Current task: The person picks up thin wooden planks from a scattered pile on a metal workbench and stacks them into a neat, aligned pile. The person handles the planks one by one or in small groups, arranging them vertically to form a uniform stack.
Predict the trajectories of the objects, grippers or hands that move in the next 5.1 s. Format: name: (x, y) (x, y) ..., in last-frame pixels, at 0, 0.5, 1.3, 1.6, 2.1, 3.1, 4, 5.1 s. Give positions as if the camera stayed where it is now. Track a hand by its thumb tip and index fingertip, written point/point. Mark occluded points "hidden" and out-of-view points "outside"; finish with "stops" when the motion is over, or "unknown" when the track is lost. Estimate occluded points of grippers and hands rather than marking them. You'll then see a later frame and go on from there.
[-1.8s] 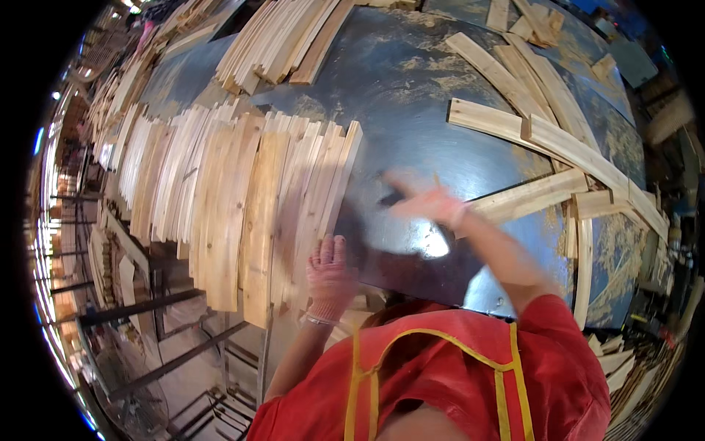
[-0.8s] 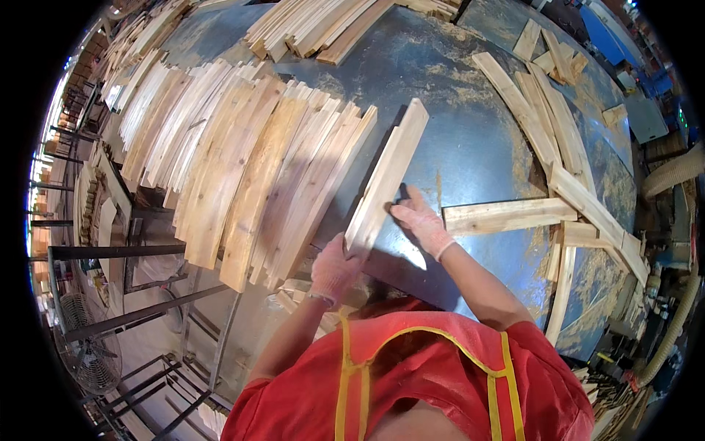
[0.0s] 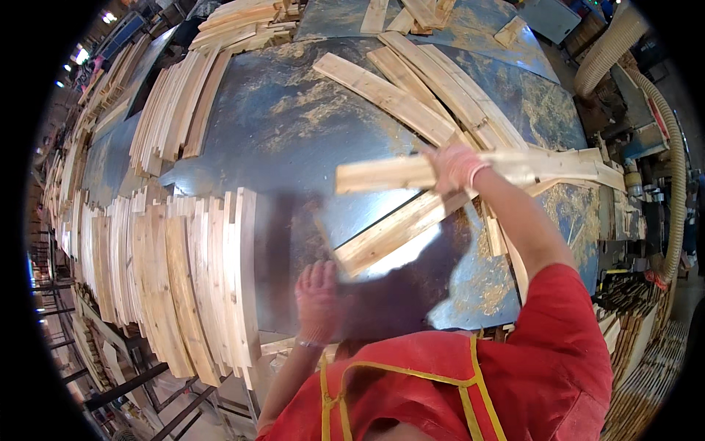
wide knotty plank: (401, 229) (430, 229) (288, 279) (247, 289) hidden hidden hidden hidden
pale wooden plank: (430, 171) (410, 93) (289, 286) (254, 300) hidden hidden hidden hidden
pale wooden plank: (386, 97) (376, 104) (313, 264) (268, 282) hidden hidden hidden hidden
long pale plank: hidden (494, 213) (494, 213) (494, 213) (371, 242) (265, 276) hidden hidden
light wooden plank: hidden hidden hidden (502, 165) (502, 165) (431, 226) (273, 298) hidden
light wooden plank: hidden hidden hidden hidden hidden (532, 221) (439, 218) (286, 267)
knotty tan plank: hidden hidden hidden hidden hidden (433, 269) (393, 258) hidden
left hand: (348, 300)/(329, 265) (380, 296)/(363, 267) (322, 352)/(304, 327) (275, 336)/(247, 317) (370, 289)/(365, 273) (269, 319)/(258, 307) (395, 289)/(378, 258) (293, 325)/(270, 310)
right hand: (439, 197)/(429, 157) (409, 127)/(407, 91) (300, 301)/(314, 272) (292, 309)/(292, 274) (388, 264)/(391, 239) (408, 295)/(411, 257) (430, 210)/(454, 180) (321, 228)/(329, 205)

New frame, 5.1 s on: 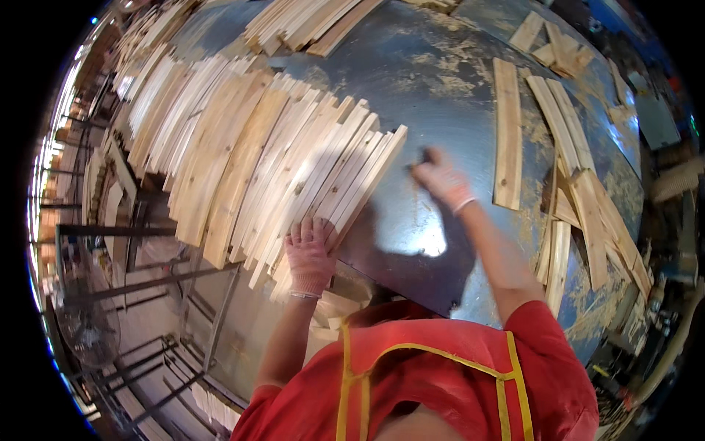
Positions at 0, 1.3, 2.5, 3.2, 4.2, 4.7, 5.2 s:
bundle of pale planks: (336, 193) (373, 203) (392, 180) (389, 191) (395, 25) (376, 19) (376, 19)
orange-brown plank: (507, 132) (507, 132) (507, 132) (507, 132) (507, 132) (444, 17) (415, 70)
left hand: (336, 247)/(324, 220) (322, 257)/(322, 253) (351, 174)/(363, 164) (345, 235)/(335, 219) (376, 42)/(363, 34) (344, 35)/(342, 14) (403, 66)/(410, 71)
right hand: (419, 171)/(432, 158) (400, 192)/(408, 181) (434, 235)/(451, 208) (387, 240)/(421, 223) (404, 43)/(422, 43) (434, 41)/(456, 29) (419, 86)/(414, 90)

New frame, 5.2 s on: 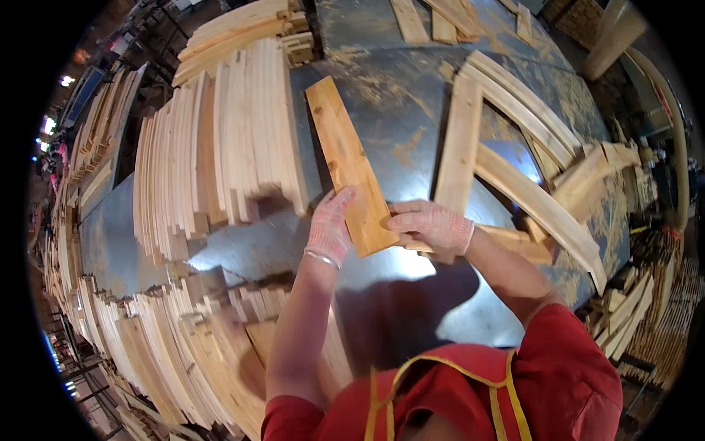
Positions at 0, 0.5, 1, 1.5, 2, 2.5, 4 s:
orange-brown plank: (350, 165) (374, 291) (351, 352) hidden hidden hidden hidden
tan wooden plank: (490, 243) (469, 247) (363, 345) (354, 357) hidden hidden hidden
pale knotty plank: (458, 149) (458, 149) (458, 149) (458, 149) (451, 166) (464, 286) (372, 356)
long tan plank: (545, 209) (545, 209) (545, 209) (517, 235) (510, 129) (509, 226) (381, 352)
tan wooden plank: hidden hidden hidden hidden (592, 171) (592, 171) (494, 287)
left hand: (353, 191)/(357, 182) (393, 342)/(381, 339) (383, 389)/(356, 384) (401, 371)/(384, 355) (419, 243)/(386, 219) (447, 342)/(442, 320) (467, 350)/(440, 334)
right hand: (394, 209)/(380, 204) (479, 273)/(480, 229) (372, 354)/(370, 328) (522, 280)/(534, 245) (511, 185)/(522, 153) (499, 284)/(502, 245) (557, 217)/(543, 185)

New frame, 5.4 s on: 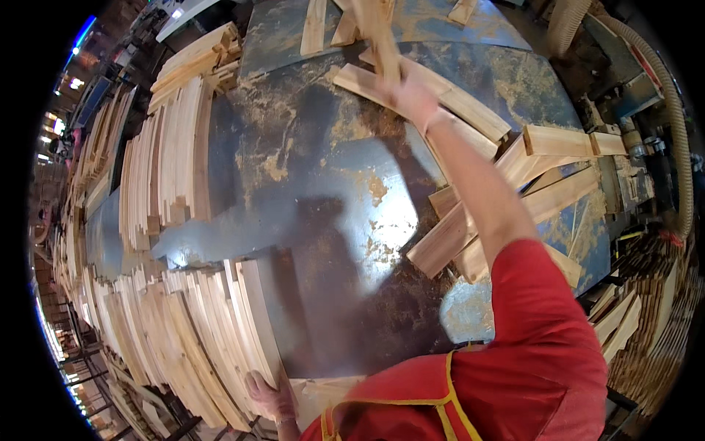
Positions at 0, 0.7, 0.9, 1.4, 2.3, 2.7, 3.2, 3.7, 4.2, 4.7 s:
light wooden plank: (457, 232) (479, 224) (473, 232) (362, 330) (262, 327) hidden hidden hidden hidden hidden
light wooden plank: hidden hidden hidden (489, 212) (418, 247) (268, 339) hidden hidden hidden hidden
wide pale plank: hidden hidden hidden hidden hidden (538, 207) (533, 196) (442, 259) (300, 312) (286, 336)
golden yellow plank: hidden hidden hidden hidden hidden hidden (603, 157) (561, 144) (499, 226) (327, 323)
left hand: (281, 377)/(254, 371) (289, 369)/(266, 362) (293, 381)/(268, 373) (351, 365)/(320, 335) (291, 366)/(270, 358) (301, 362)/(278, 346) (333, 350)/(317, 321) (407, 317)/(395, 284) (316, 374)/(297, 359) (328, 383)/(297, 373)
right hand: (380, 92)/(397, 67) (468, 227)/(453, 198) (464, 265)/(436, 226) (413, 310)/(402, 288) (397, 237)/(403, 182) (294, 327)/(286, 324) (511, 219)/(498, 189) (539, 153)/(529, 118) (494, 158)/(468, 156) (318, 261)/(318, 258)

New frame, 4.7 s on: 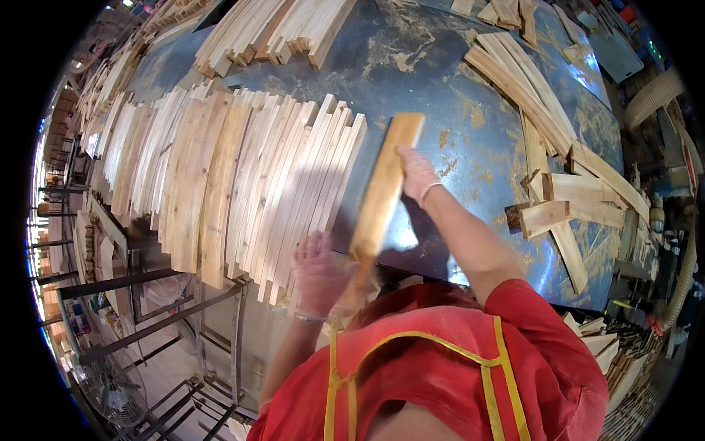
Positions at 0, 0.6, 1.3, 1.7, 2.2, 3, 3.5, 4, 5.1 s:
golden yellow plank: (383, 198) (393, 180) (365, 155) (330, 165) (350, 190) hidden hidden hidden hidden
reddish knotty plank: (520, 97) (467, 86) (448, 149) (359, 154) (338, 186) hidden hidden hidden hidden
pale wooden plank: hidden (481, 101) (481, 101) (481, 101) (481, 101) (389, 164) (353, 215) hidden hidden
yellowish plank: hidden hidden (550, 159) (550, 159) (511, 163) (454, 153) (349, 218) hidden hidden
bundle of thin planks: hidden hidden hidden hidden hidden hidden (324, 216) (374, 199) (369, 182)
left hand: (345, 265)/(323, 236) (368, 216)/(379, 220) (357, 196)/(361, 205) (326, 229)/(327, 230) (344, 257)/(325, 233) (390, 242)/(380, 224) (253, 282)/(258, 276) (323, 213)/(322, 214) (330, 232)/(326, 208)
right hand: (402, 145)/(397, 147) (480, 116)/(495, 98) (458, 222)/(464, 190) (346, 259)/(334, 240) (486, 188)/(507, 174) (447, 196)/(455, 168) (369, 223)/(367, 209) (396, 180)/(412, 165) (412, 227)/(409, 197)

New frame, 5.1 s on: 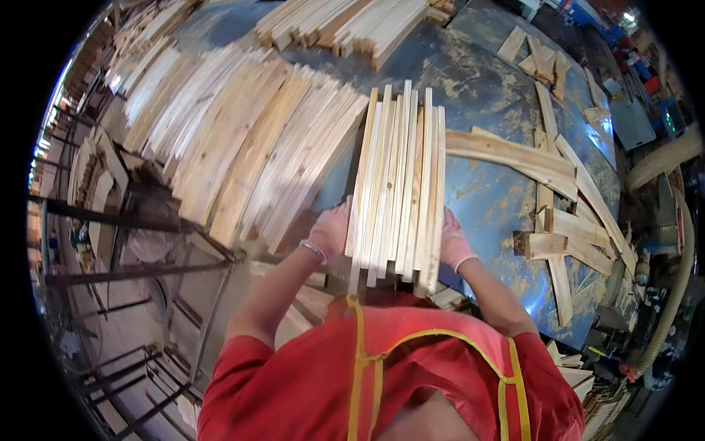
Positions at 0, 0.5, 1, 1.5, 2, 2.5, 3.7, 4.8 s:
bundle of thin planks: (397, 185) (388, 190) (377, 179) (376, 184) (376, 184) (376, 197) (359, 193) (359, 193)
brown wooden plank: (507, 152) (507, 152) (485, 128) (493, 153) (409, 196) (402, 209) (477, 128) (456, 131)
left hand: (354, 220)/(355, 197) (349, 248)/(335, 226) (374, 240)/(365, 207) (378, 237)/(366, 204) (371, 267)/(360, 237) (366, 220)/(355, 205) (322, 177)/(312, 171) (259, 210)/(242, 169)
right hand: (428, 234)/(431, 206) (399, 226)/(418, 205) (479, 147)/(464, 121) (494, 167)/(495, 159) (431, 150)/(436, 145) (410, 150)/(404, 140) (486, 166)/(480, 152) (438, 152)/(459, 138)

